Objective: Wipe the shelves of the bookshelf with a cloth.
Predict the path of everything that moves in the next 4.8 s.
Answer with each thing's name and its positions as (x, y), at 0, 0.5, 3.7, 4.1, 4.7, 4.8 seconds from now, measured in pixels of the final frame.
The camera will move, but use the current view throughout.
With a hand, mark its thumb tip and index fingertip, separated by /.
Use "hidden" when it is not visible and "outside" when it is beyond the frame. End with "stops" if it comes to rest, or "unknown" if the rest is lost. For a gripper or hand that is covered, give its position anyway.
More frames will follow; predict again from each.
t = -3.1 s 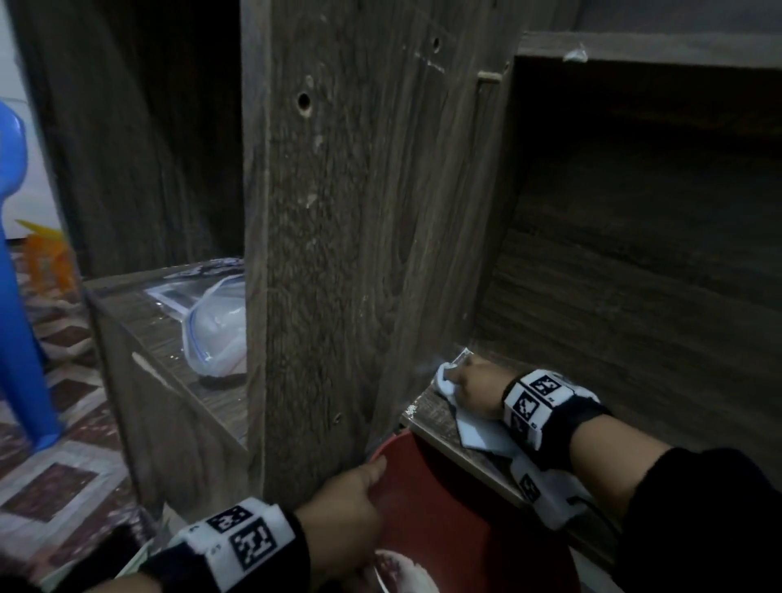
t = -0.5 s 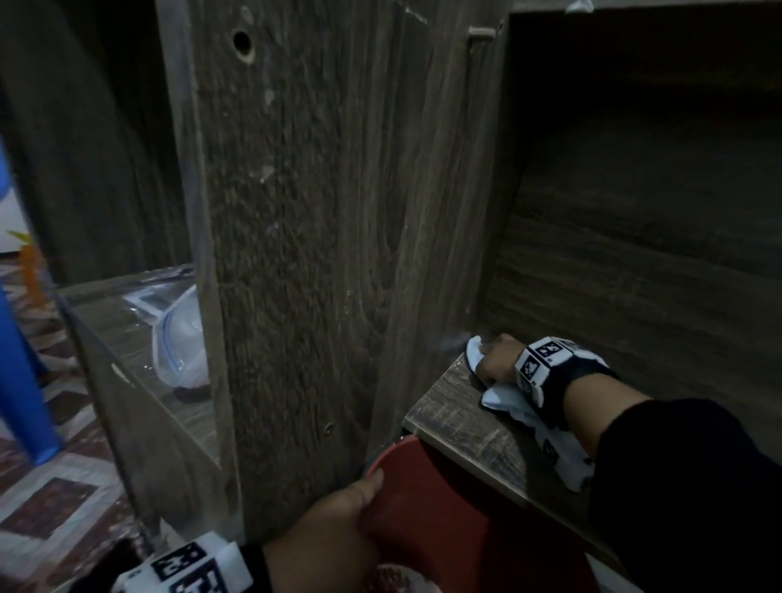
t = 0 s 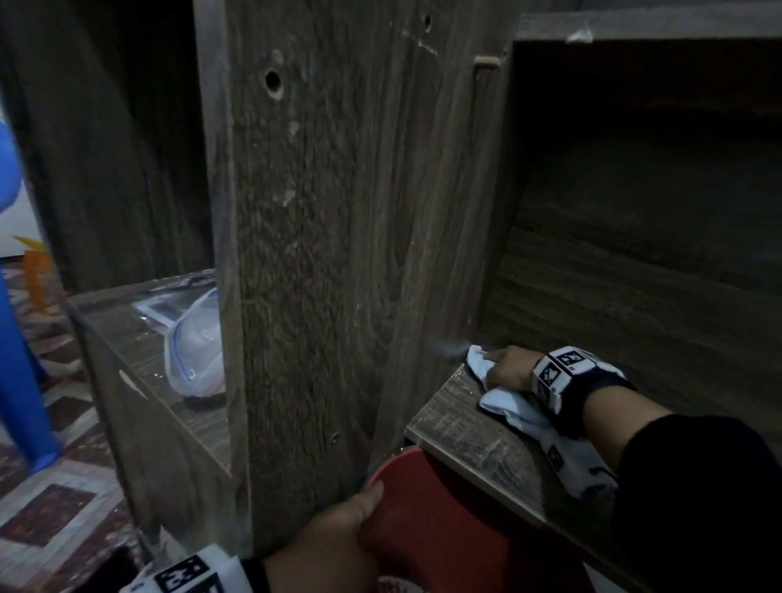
light blue cloth: (499, 391) (466, 474) hidden hidden hidden hidden
right hand: (480, 381)/(480, 362) (437, 472)/(426, 456) unknown

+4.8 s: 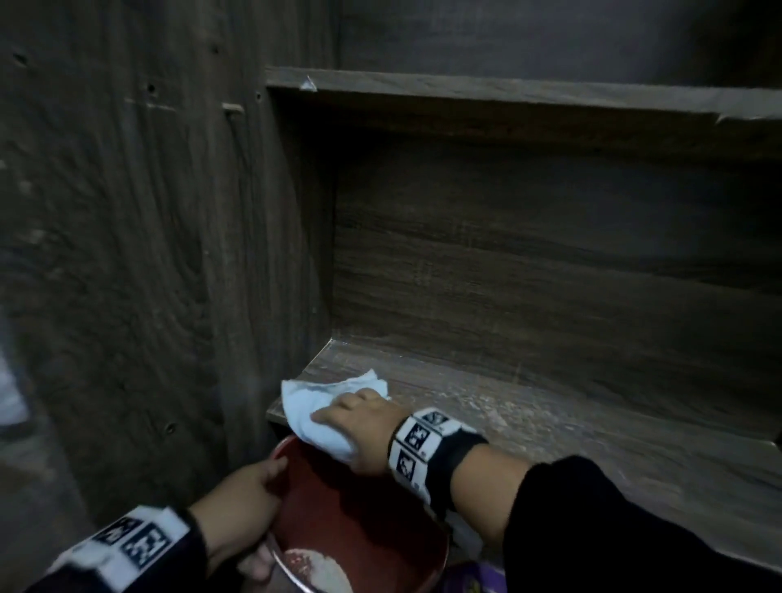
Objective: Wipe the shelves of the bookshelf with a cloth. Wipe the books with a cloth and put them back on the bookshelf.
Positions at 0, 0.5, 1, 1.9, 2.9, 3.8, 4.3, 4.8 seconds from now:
red waste bin: hidden outside outside (380, 578) outside stops

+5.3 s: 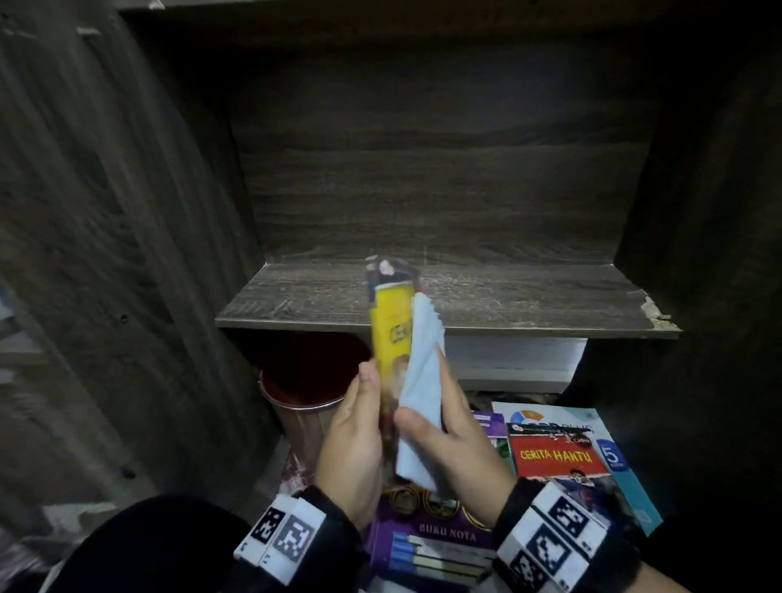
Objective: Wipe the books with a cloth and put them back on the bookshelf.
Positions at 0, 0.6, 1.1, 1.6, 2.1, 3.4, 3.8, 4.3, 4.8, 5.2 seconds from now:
light blue cloth: (423, 385) (527, 342) (465, 364) (455, 358) (445, 371) (448, 370) (496, 344) (456, 473) (365, 356) (407, 273)
yellow Cerita Hantu book: (396, 367) (421, 343) (440, 401) (441, 405) (434, 396) (442, 400) (441, 393) (400, 317) (292, 267) (233, 247)
left hand: (372, 362)/(401, 350) (386, 360)/(395, 353) (415, 384)/(431, 367) (414, 380)/(428, 367) (403, 377)/(420, 363) (420, 386)/(432, 371) (406, 385)/(422, 366) (363, 319)/(359, 324) (336, 316)/(320, 282) (221, 257)/(212, 238)
right hand: (386, 409)/(416, 340) (481, 352)/(482, 313) (442, 392)/(443, 350) (454, 367)/(447, 335) (433, 401)/(419, 362) (428, 412)/(424, 363) (471, 350)/(487, 315) (420, 411)/(416, 379) (339, 406)/(341, 353) (399, 295)/(409, 267)

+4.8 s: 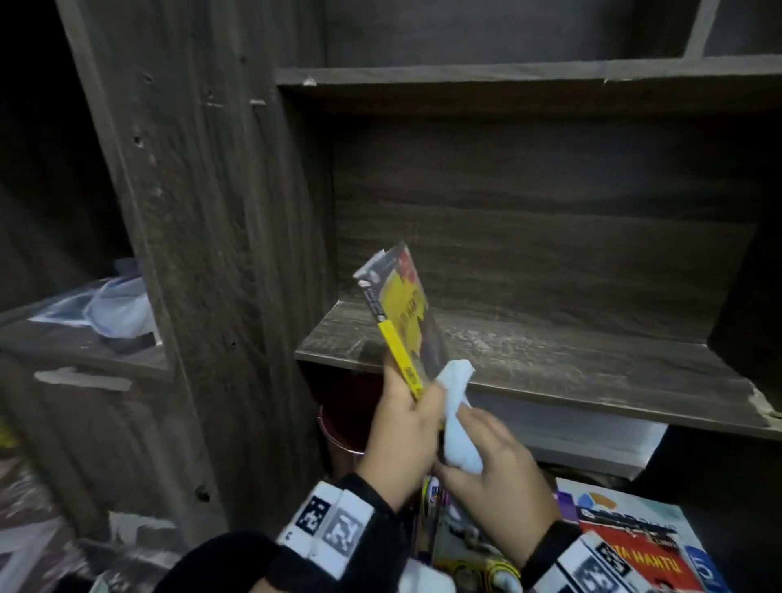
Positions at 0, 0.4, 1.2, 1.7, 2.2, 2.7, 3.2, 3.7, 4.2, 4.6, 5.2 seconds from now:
light blue cloth: (458, 416) (488, 330) (489, 351) (490, 351) (490, 354) (510, 432) outside outside (563, 413) (511, 447) (622, 382)
yellow Cerita Hantu book: (406, 320) (334, 289) (320, 285) stops
purple Buku Nota notebook: (470, 556) (470, 556) (470, 556) (470, 556) (470, 556) (470, 556) (470, 556) outside outside (619, 487) (703, 528)
left hand: (436, 372)/(422, 336) (321, 297)/(314, 278) (322, 327)/(314, 345) (318, 325)/(312, 338) (317, 338)/(310, 349) (383, 448)/(381, 451) outside/(444, 590) (529, 571)/(538, 542) (507, 463)/(533, 445) (487, 450)/(507, 425) (541, 472)/(555, 454)
right hand: (430, 465)/(432, 408) (479, 352)/(488, 324) (474, 360)/(480, 341) (475, 361)/(480, 341) (477, 361)/(479, 343) (501, 458)/(498, 440) outside/(527, 577) outside/(530, 556) (542, 429)/(576, 366) (506, 481)/(508, 417) (603, 397)/(617, 357)

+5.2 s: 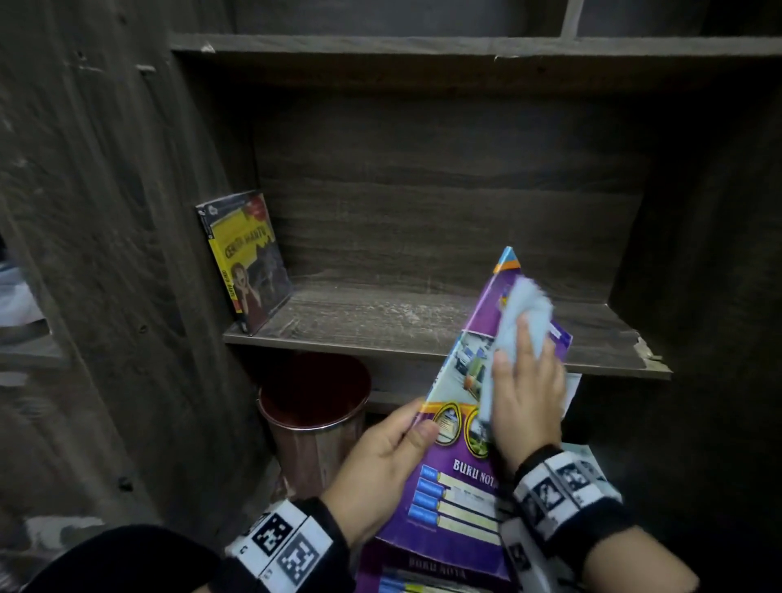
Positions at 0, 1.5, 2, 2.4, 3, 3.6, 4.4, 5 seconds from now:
light blue cloth: (518, 336) (438, 384) (536, 378) (537, 366) (428, 383) (562, 334) (443, 376) (415, 400)
purple Buku Nota notebook: (479, 422) (444, 330) (438, 338) (438, 344) (450, 373) (467, 421) (468, 404) (443, 358)
left hand: (440, 419)/(455, 403) (430, 398)/(427, 350) (360, 354)/(330, 323) (383, 382)/(377, 337) (384, 372)/(403, 357) (415, 415)/(437, 391) (415, 403)/(433, 385) (389, 371)/(405, 348)
right hand: (501, 351)/(516, 315) (426, 380)/(436, 334) (470, 376)/(479, 306) (487, 368)/(505, 322) (422, 413)/(415, 377) (531, 338)/(552, 309) (427, 413)/(425, 363) (401, 440)/(391, 390)

